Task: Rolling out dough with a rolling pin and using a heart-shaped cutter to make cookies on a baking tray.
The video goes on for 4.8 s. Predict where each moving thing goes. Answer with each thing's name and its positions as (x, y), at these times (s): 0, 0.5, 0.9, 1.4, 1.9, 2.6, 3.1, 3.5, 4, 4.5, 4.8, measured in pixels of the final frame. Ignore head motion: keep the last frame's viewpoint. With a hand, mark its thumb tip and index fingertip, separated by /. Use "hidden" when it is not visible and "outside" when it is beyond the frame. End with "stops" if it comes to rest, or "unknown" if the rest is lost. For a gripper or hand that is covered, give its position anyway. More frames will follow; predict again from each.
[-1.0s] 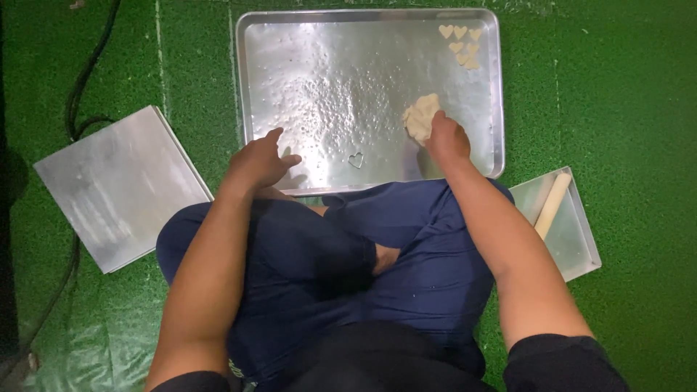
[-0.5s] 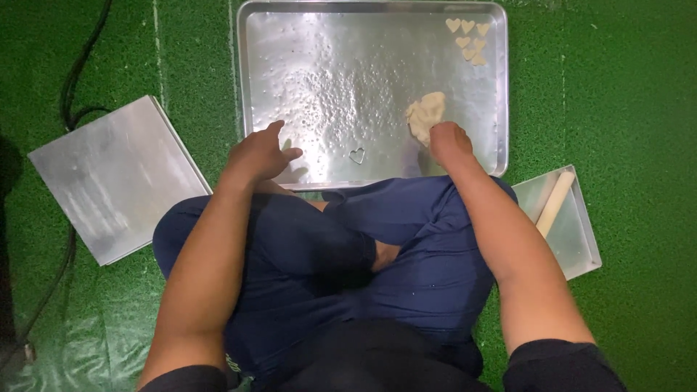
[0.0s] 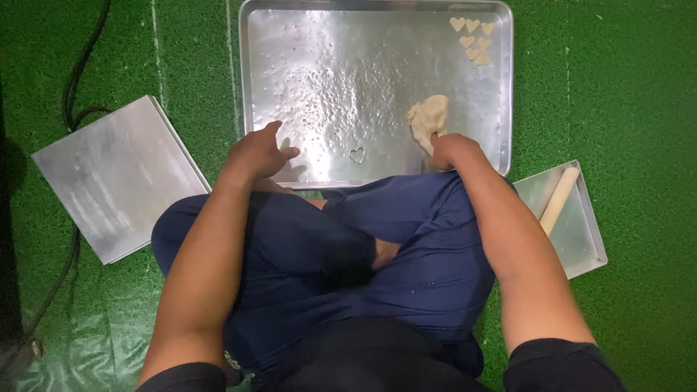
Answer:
small piece of dough: hidden hidden hidden hidden hidden hidden (354, 139) (345, 143) (344, 146) (311, 152) (308, 145)
left hand: (296, 150)/(276, 125) (296, 150)/(277, 125) (298, 150)/(279, 125) (296, 152)/(280, 127) (297, 154)/(278, 128) (294, 152)/(277, 125) (358, 156)/(352, 122) (346, 146)/(345, 137) (345, 150)/(337, 128) (318, 153)/(308, 141) (294, 124)/(280, 111)
right hand: (430, 161)/(437, 137) (464, 135)/(467, 127) (466, 134)/(462, 135) (455, 138)/(462, 142) (433, 162)/(446, 158) (467, 136)/(452, 112) (363, 144)/(358, 126) (352, 140)/(356, 135) (350, 141)/(344, 140) (382, 128)/(385, 115) (476, 110)/(486, 93)

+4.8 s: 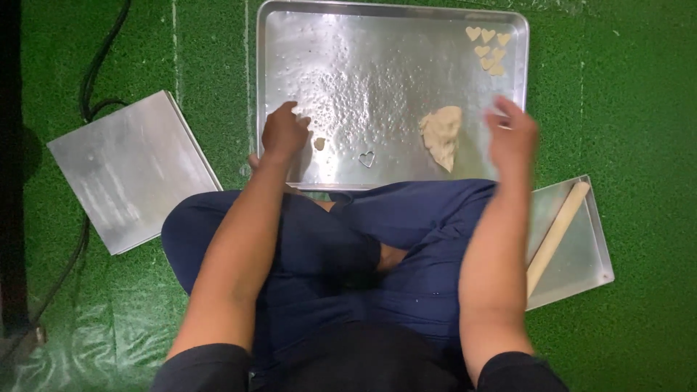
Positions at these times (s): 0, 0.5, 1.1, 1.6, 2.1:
wooden rolling pin: (553, 242) (554, 236) (516, 43) (340, 141) (338, 162)
left hand: (306, 119)/(293, 106) (344, 131)/(333, 110) (355, 152)/(357, 146) (162, 156)/(163, 151) (181, 127)/(173, 118)
right hand: (487, 116)/(498, 100) (548, 220)/(571, 218) (517, 77)/(522, 40) (322, 149)/(312, 130) (393, 129)/(404, 108)

